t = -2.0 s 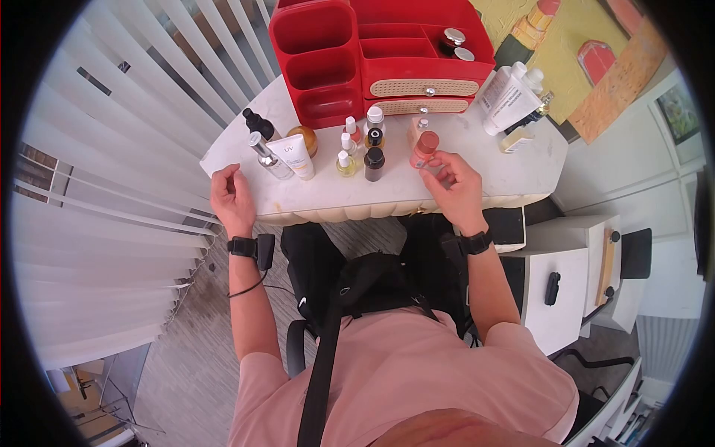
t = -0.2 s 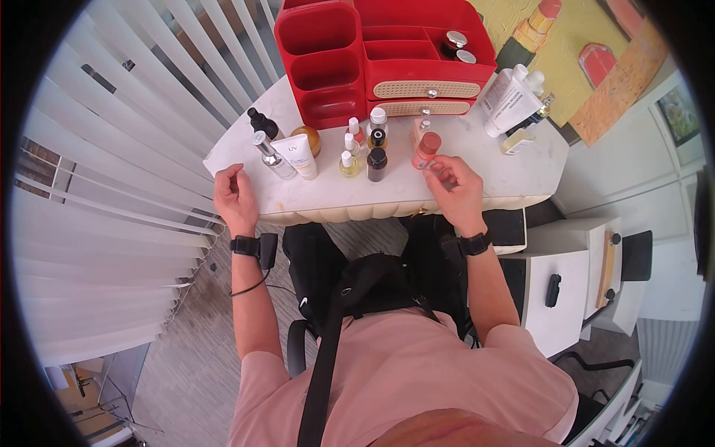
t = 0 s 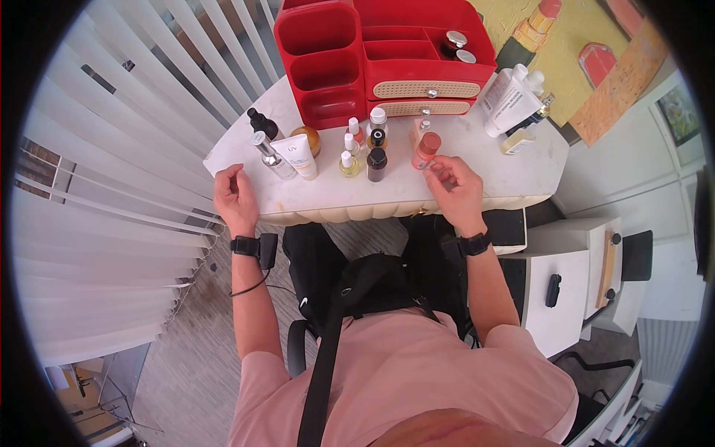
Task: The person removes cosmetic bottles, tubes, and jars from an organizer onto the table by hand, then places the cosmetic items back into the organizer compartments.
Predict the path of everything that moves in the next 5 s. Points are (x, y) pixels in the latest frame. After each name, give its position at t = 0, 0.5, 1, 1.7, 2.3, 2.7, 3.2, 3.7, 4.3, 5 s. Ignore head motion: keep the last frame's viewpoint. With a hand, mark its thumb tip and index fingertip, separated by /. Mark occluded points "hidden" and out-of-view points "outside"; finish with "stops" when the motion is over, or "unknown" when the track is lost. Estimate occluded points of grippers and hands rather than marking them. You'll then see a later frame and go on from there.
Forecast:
right hand: (429, 174)/(434, 161) (429, 173)/(433, 161) (430, 172)/(434, 161) (431, 171)/(435, 161) (432, 172)/(435, 163) (433, 172)/(435, 161) (433, 172)/(436, 162) (431, 168)/(445, 147) (419, 158)/(431, 140) (448, 163)/(457, 146)

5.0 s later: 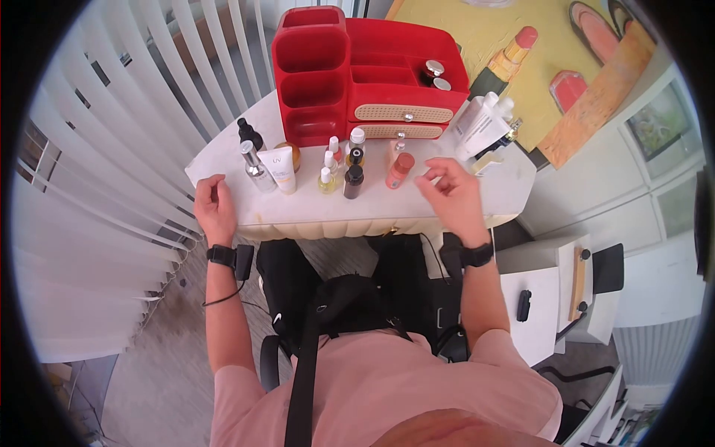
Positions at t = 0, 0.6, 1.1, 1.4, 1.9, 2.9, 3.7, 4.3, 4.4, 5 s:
dark jar with shiny mirrored lid: (431, 72) (431, 72) (429, 67) (450, 43) (429, 167) (413, 157) stops
small dark blue jar with silver lid: (441, 85) (441, 85) (441, 85) (441, 85) (441, 85) (441, 85) (443, 84) (445, 84) (445, 84) (428, 179)
right hand: (420, 181)/(429, 166) (433, 71)/(452, 71) (423, 73)/(440, 67) (447, 54)/(470, 52) (429, 175)/(441, 166) (427, 166)/(438, 159) (437, 85)/(456, 84) (436, 81)/(457, 80) (441, 75)/(464, 76) (430, 185)/(445, 184)

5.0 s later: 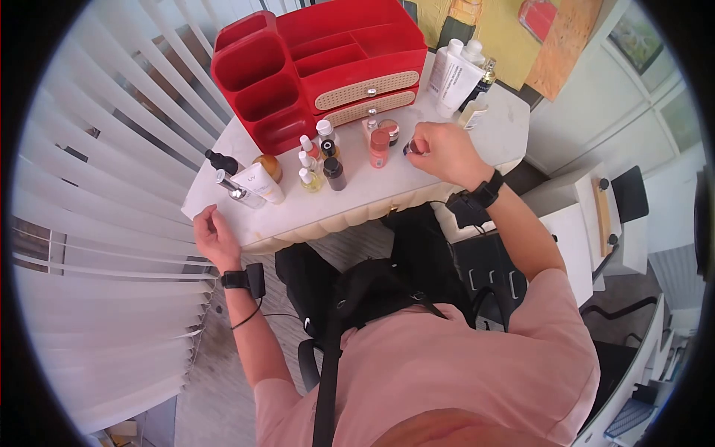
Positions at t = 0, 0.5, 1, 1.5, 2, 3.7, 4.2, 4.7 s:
right hand: (415, 155)/(429, 149) (405, 160)/(419, 154) (408, 161)/(424, 158) (413, 158)/(431, 169) stops

